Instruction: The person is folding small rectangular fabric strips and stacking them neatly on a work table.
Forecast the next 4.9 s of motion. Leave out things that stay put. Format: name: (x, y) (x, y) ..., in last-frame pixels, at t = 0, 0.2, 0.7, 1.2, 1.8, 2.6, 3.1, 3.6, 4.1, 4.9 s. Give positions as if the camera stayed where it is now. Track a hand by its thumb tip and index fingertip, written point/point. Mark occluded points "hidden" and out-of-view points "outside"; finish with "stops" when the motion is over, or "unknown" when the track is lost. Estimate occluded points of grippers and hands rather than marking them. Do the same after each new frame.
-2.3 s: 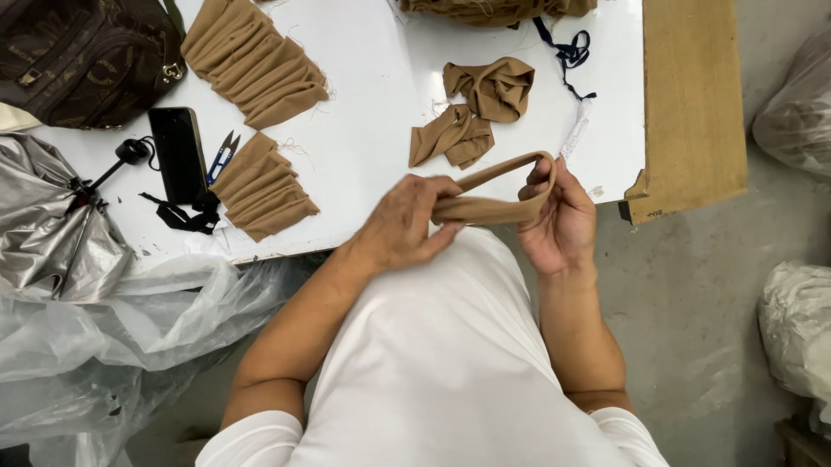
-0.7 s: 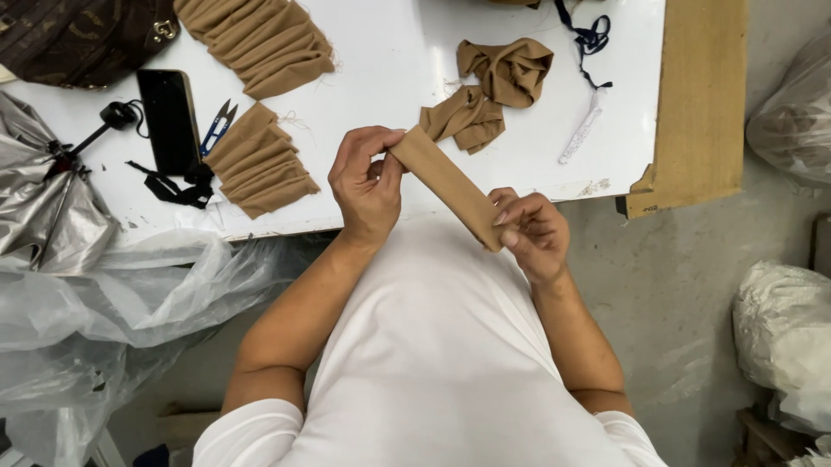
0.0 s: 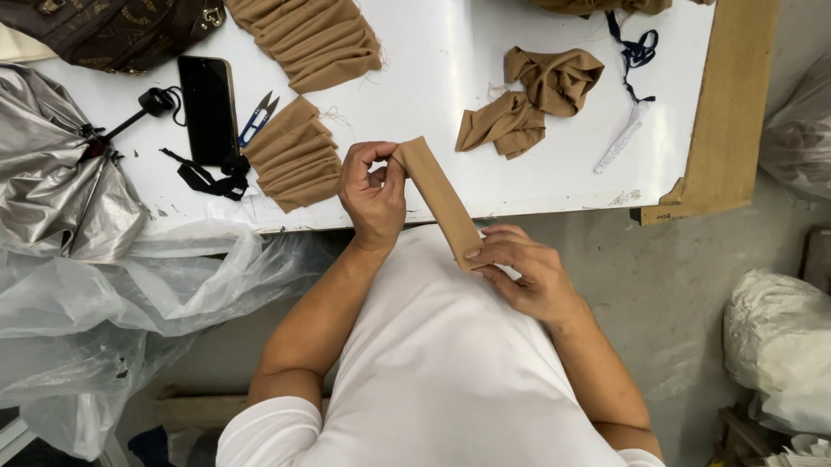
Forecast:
tan fabric strip: (440, 202) (438, 196) (446, 179) (414, 152) (338, 84) (351, 62) stops
tan fabric strip: (490, 121) (490, 121) (490, 121) (490, 121) (490, 121) (490, 121) (476, 120) (452, 162) (498, 189) (477, 182)
left hand: (391, 152)/(392, 144) (387, 149)/(390, 141) (389, 175)/(402, 182) (374, 165)/(368, 163) (301, 95)/(294, 88) (283, 90)/(284, 84) (465, 159)/(456, 134) (426, 135)/(427, 138) (474, 155)/(475, 144) (430, 144)/(440, 132)
right hand: (476, 267)/(473, 258) (473, 256)/(480, 240) (496, 182)/(498, 162) (460, 137)/(461, 139) (379, 63)/(384, 70) (436, 81)/(443, 73) (505, 168)/(505, 155) (510, 148)/(487, 133) (562, 178)/(544, 192) (538, 206)/(527, 174)

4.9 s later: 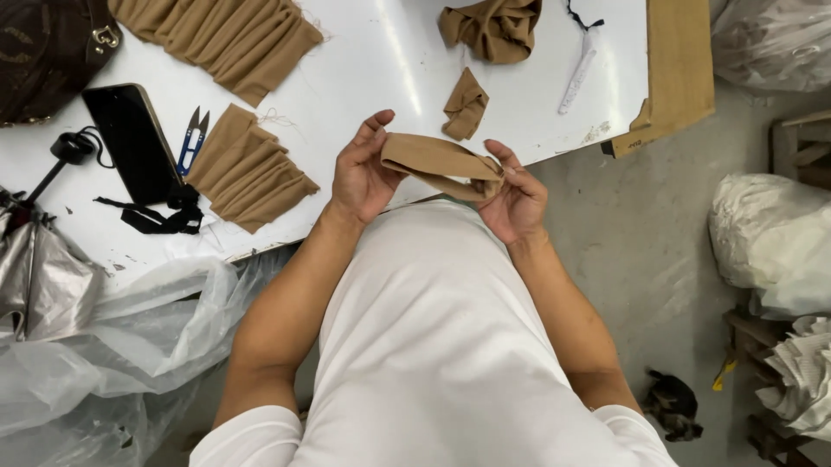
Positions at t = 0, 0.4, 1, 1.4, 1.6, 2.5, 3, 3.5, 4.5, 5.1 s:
tan fabric strip: (441, 161) (462, 167) (523, 187) (516, 178) (514, 165) (518, 144) (517, 151) (505, 142) (504, 145) (522, 130)
left hand: (385, 133)/(391, 118) (442, 194)/(430, 144) (475, 213)/(477, 162) (472, 172)/(468, 163) (466, 155)/(466, 140) (456, 134)/(452, 130) (454, 143)/(466, 150) (454, 141)/(449, 132) (465, 89)/(471, 101) (456, 106)/(456, 86)
right hand: (509, 170)/(491, 140) (498, 196)/(502, 141) (576, 154)/(565, 141) (558, 156)/(540, 142) (539, 150)/(506, 162) (528, 148)/(513, 115) (517, 151)/(488, 149) (523, 137)/(493, 135) (528, 162)/(515, 164) (564, 149)/(559, 145)

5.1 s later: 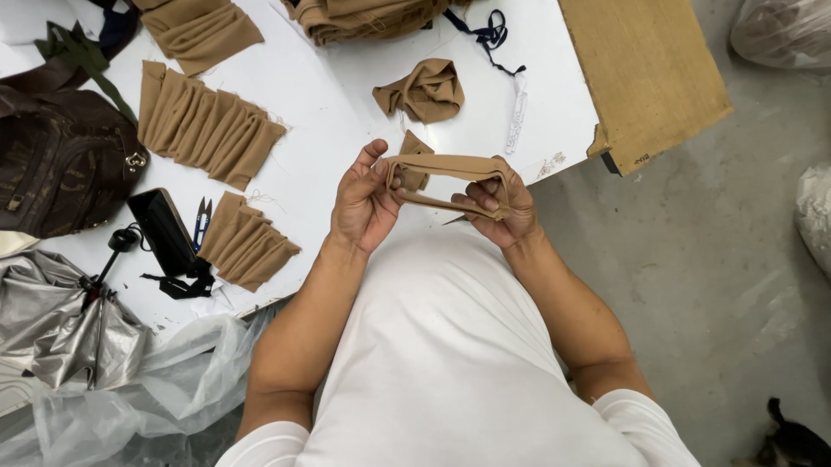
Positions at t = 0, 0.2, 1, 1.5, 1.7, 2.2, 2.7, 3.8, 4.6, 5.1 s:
tan fabric strip: (447, 175) (443, 166) (403, 193) (363, 230) (365, 229) (358, 226) (360, 220) (215, 52) hidden hidden
tan fabric strip: (414, 150) (414, 150) (414, 150) (414, 150) (414, 150) (414, 150) (414, 150) (414, 150) (412, 169) (374, 195)
left hand: (384, 164)/(385, 146) (377, 161)/(377, 148) (344, 190)/(342, 180) (341, 234)/(339, 221) (340, 237)/(338, 223) (338, 235)/(332, 215) (334, 226)/(332, 218) unknown
right hand: (503, 184)/(498, 181) (507, 167)/(497, 164) (460, 180)/(454, 187) (393, 224)/(398, 212) (392, 228)/(397, 213) (385, 226)/(387, 206) (390, 214)/(388, 200) (272, 53)/(269, 25) (433, 175)/(433, 150) (398, 194)/(403, 177)

